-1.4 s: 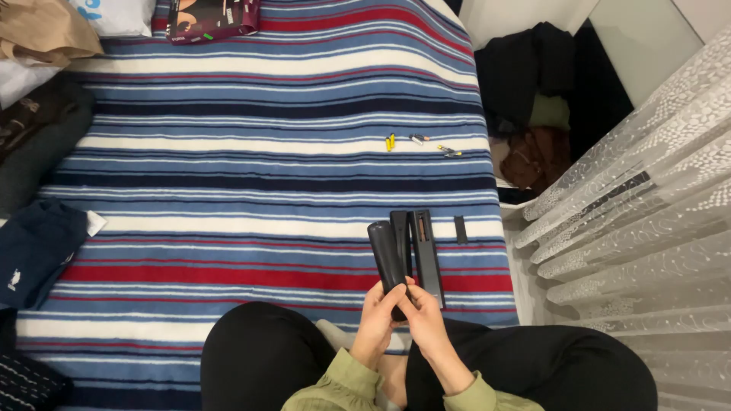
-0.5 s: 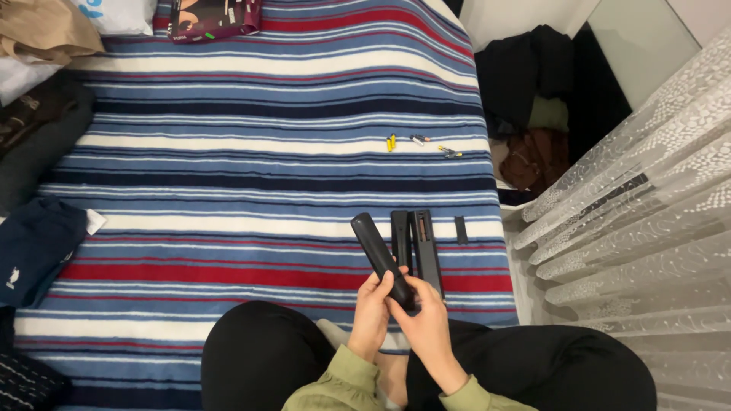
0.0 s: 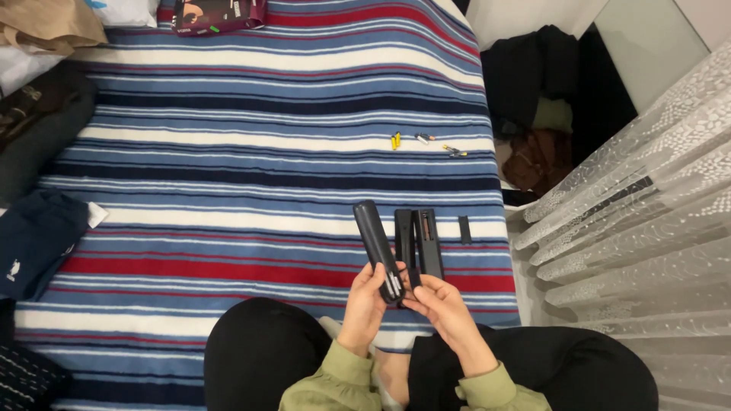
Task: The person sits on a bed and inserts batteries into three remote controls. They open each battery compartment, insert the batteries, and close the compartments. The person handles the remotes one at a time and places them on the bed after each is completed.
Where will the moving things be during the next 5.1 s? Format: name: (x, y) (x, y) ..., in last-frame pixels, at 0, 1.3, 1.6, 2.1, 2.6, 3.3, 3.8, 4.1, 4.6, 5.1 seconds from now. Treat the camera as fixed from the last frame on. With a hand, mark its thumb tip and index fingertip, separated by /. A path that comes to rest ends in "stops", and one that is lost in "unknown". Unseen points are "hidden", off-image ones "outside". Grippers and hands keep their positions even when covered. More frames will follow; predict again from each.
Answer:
rounded black remote control: (378, 250) (325, 216) (326, 215) (331, 220) (375, 267) (378, 275) (378, 276) (379, 275) (376, 278) (354, 265)
black and yellow battery: (451, 150) hidden (452, 154) (422, 178) (418, 280) (412, 300) (443, 299) (438, 292) (420, 297) (400, 300)
black and yellow battery: (459, 154) hidden (457, 158) (441, 207) (414, 287) (408, 307) (438, 304) (447, 311) (465, 324) (443, 326)
left hand: (382, 264)/(394, 259) (319, 224)/(340, 221) (321, 222)/(342, 219) (331, 227)/(344, 225) (365, 275)/(391, 276) (369, 295)/(396, 282) (370, 292)/(394, 294) (369, 292)/(396, 281) (382, 306)/(391, 291) (398, 304)/(382, 288)
right hand: (415, 290)/(407, 280) (460, 149)/(464, 133) (455, 162)/(451, 148) (428, 184)/(421, 176) (426, 281)/(420, 275) (422, 299)/(421, 293) (460, 299)/(457, 298) (455, 299)/(453, 299) (430, 306)/(433, 301) (410, 310)/(411, 299)

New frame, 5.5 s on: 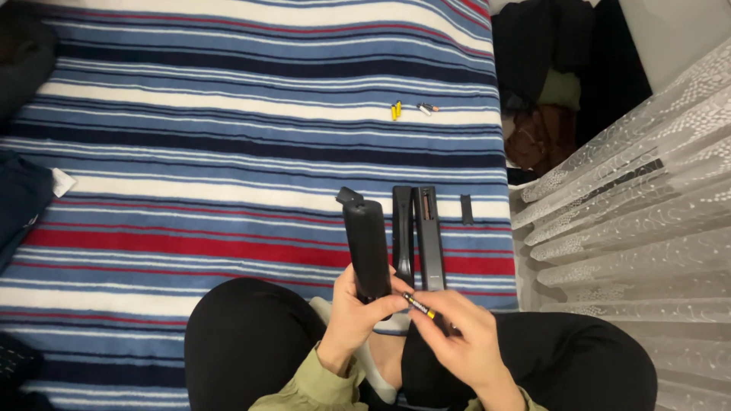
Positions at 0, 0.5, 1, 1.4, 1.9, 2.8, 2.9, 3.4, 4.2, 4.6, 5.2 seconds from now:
rounded black remote control: (368, 253) (375, 260) (372, 255) (367, 239) (364, 235) (377, 239) (377, 240) (374, 239) (374, 238) (377, 240) (382, 244)
black and yellow battery: (419, 306) (401, 331) (398, 323) (410, 275) (411, 288) (409, 290) (410, 291) (422, 301) (411, 301) (416, 276) (399, 289)
black and yellow battery: (450, 328) (444, 345) (441, 325) (439, 311) (443, 317) (439, 319) (441, 320) (449, 329) (435, 326) (448, 306) (427, 323)
left hand: (409, 299)/(397, 280) (399, 315)/(394, 283) (396, 305)/(391, 275) (397, 265)/(385, 248) (366, 248)/(382, 244) (373, 250)/(392, 236) (373, 251)/(391, 236) (371, 250)/(390, 235) (371, 250)/(389, 233) (374, 251)/(392, 235) (381, 262)/(400, 244)
right hand: (413, 314)/(414, 298) (392, 359)/(416, 307) (396, 342)/(407, 337) (400, 299)/(417, 275) (412, 297)/(420, 294) (410, 299)/(416, 301) (411, 298)/(418, 300) (417, 306)/(426, 311) (411, 306)/(423, 316) (413, 289)/(425, 284) (399, 307)/(404, 306)

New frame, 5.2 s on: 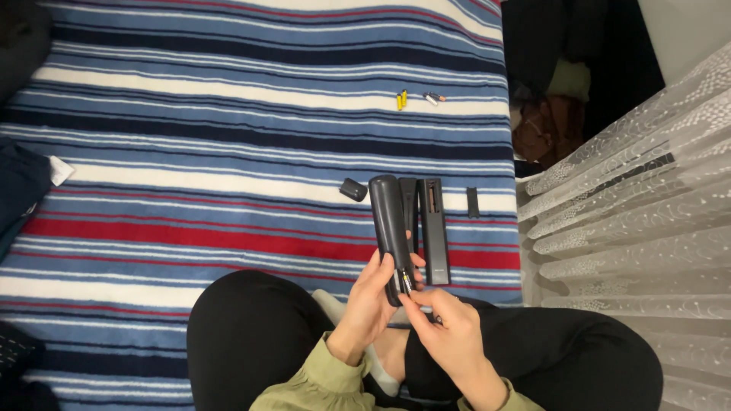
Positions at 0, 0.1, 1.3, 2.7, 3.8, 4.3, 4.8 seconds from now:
rounded black remote control: (391, 237) (391, 238) (391, 239) (374, 234) (358, 236) (379, 235) (385, 235)
black and yellow battery: (434, 319) hidden hidden (431, 273) (423, 274) (460, 280) (424, 279)
left hand: (389, 256)/(408, 238) (388, 254)/(408, 237) (386, 255)/(408, 238) (418, 277)/(397, 243) (410, 275)/(386, 244) (370, 254)/(395, 229) (364, 246)/(400, 231)
right hand: (406, 302)/(411, 301) (403, 300)/(410, 299) (409, 281)/(422, 280) (433, 280)/(436, 268) (420, 304)/(454, 282) (470, 276)/(462, 277) (419, 292)/(426, 260)

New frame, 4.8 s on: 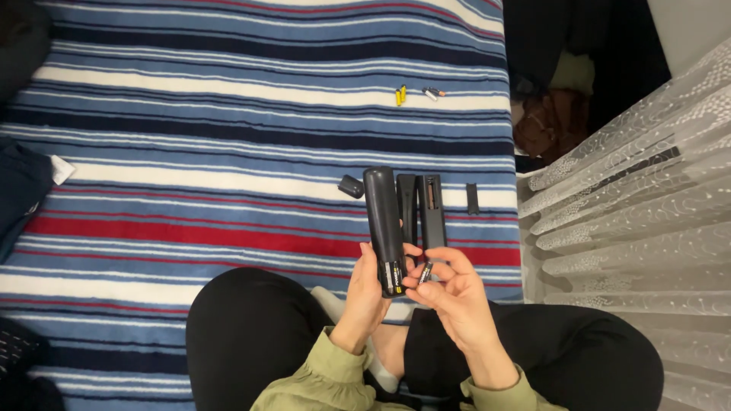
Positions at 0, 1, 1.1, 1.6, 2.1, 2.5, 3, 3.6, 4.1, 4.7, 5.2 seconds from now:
rounded black remote control: (385, 231) (392, 233) (393, 233) (408, 239) (406, 239) (395, 238) (376, 228) (302, 207) (321, 180) (360, 195) (363, 197)
small rounded black battery cover: (351, 186) (351, 186) (351, 186) (351, 186) (351, 186) (351, 186) (351, 186) (351, 186) (357, 195) (383, 245) (391, 252)
black and yellow battery: (396, 277) (402, 280) (402, 280) (412, 292) (408, 289) (388, 281) (360, 270) (326, 255) (349, 217) hidden hidden
black and yellow battery: (425, 274) (428, 283) (426, 281) (414, 279) (403, 282) (393, 277) (379, 272) (318, 256) (343, 221) hidden hidden
left hand: (364, 242)/(400, 226) (376, 242)/(422, 253) (378, 243)/(422, 253) (391, 251)/(419, 241) (389, 247)/(418, 253) (379, 245)/(414, 254) (359, 235)/(400, 243) (290, 219)/(325, 213) (312, 196)/(331, 178) (356, 216)/(374, 197) (359, 219)/(379, 206)
right hand: (420, 287)/(427, 255) (421, 291)/(420, 276) (420, 289)/(416, 273) (417, 281)/(416, 274) (402, 285)/(401, 272) (392, 288)/(393, 267) (374, 302)/(389, 265) (394, 240)/(397, 219) (366, 210)/(364, 193) (376, 251)/(389, 234) (383, 257)/(398, 240)

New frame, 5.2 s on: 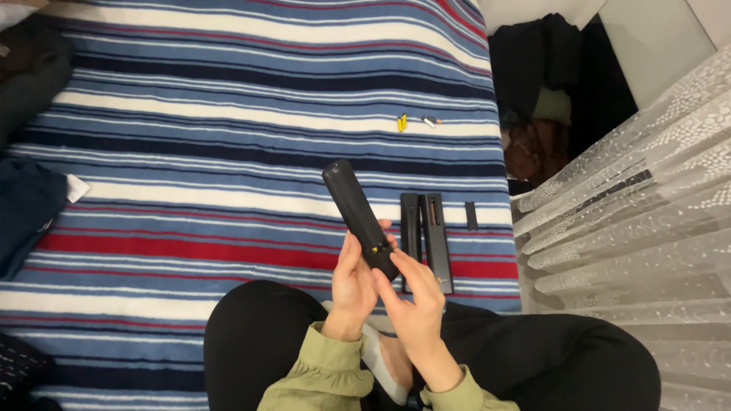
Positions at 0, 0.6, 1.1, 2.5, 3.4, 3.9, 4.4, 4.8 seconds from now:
rounded black remote control: (359, 216) (361, 221) (361, 221) (364, 223) (380, 232) (384, 235) (339, 191) (323, 197)
small rounded black battery cover: (384, 264) (384, 271) (383, 271) (372, 268) (378, 278) (380, 278) hidden hidden
left hand: (354, 236)/(373, 225) (358, 240)/(378, 228) (358, 239)/(380, 228) (354, 236)/(388, 232) (365, 245)/(387, 253) (370, 250)/(391, 257) (344, 216)/(323, 202) (330, 216)/(307, 204)
right hand: (378, 272)/(392, 256) (379, 278)/(391, 262) (376, 279)/(390, 261) (381, 287)/(379, 260) (384, 291)/(384, 272) (382, 299)/(407, 254) (431, 264)/(438, 253) (401, 274)/(419, 261)

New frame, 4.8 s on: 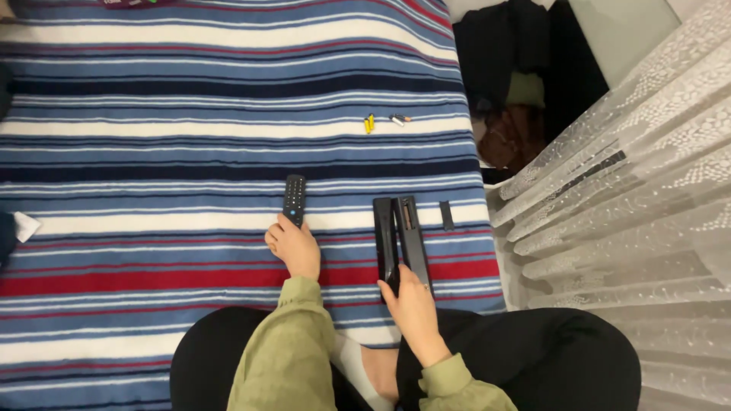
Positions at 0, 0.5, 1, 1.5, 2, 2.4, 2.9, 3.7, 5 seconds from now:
long tapered black remote control: (386, 245) (375, 250) (369, 338) (364, 329) (359, 333) (354, 323) (343, 320) (286, 283) (222, 239)
long narrow black battery cover: (387, 245) (386, 270) (383, 310) (383, 306) (383, 303) (387, 298) (424, 275) (356, 237) (296, 244)
left hand: (305, 227)/(280, 216) (344, 209)/(336, 209) (366, 286)/(392, 309) (367, 281)/(393, 311) (365, 283)/(386, 320) (355, 275)/(387, 277) (341, 266)/(381, 267) (290, 247)/(325, 239) (301, 232)/(338, 237)
right hand: (380, 282)/(399, 267) (368, 288)/(400, 263) (387, 295)/(395, 261) (379, 297)/(389, 273) (376, 293)/(393, 281) (374, 302)/(394, 280) (445, 266)/(455, 245) (363, 261)/(366, 248) (374, 139)/(369, 134)

